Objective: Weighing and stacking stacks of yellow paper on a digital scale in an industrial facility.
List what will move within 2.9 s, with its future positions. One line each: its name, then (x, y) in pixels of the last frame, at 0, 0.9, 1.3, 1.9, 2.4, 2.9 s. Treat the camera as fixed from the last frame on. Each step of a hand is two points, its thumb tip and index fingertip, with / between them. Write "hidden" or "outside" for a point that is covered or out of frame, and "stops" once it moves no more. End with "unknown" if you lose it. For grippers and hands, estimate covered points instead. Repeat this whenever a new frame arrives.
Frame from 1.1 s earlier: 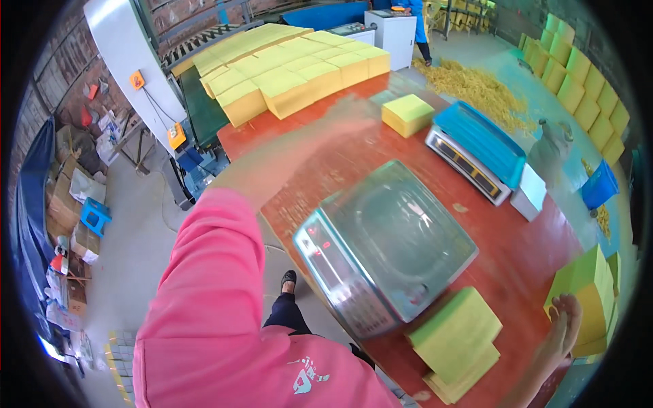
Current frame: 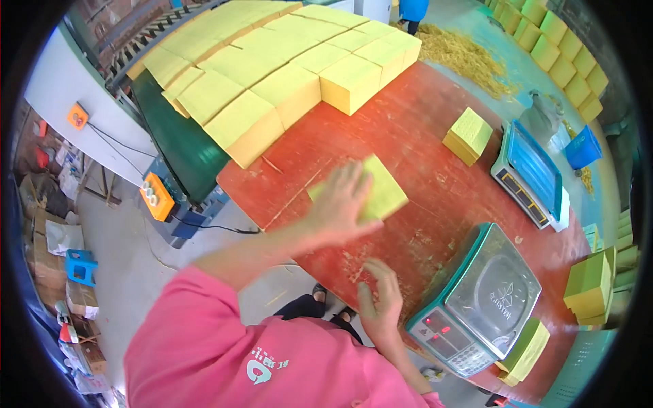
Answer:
stack of yellow paper: (362, 194) (394, 216) (414, 229) (392, 299) (422, 337) (549, 322)
stack of yellow paper: (350, 83) (354, 97) (364, 167) (391, 207) stops
left hand: (374, 217)/(367, 172) (370, 108)/(365, 79) (368, 188)/(376, 144) (394, 266)/(400, 236) (352, 278)/(373, 268) (519, 279)/(530, 277)
right hand: (362, 285)/(365, 266) (372, 276)/(385, 252) (373, 274)/(383, 245) (356, 330)/(352, 315) (392, 382)/(424, 344) (525, 327)/(553, 301)

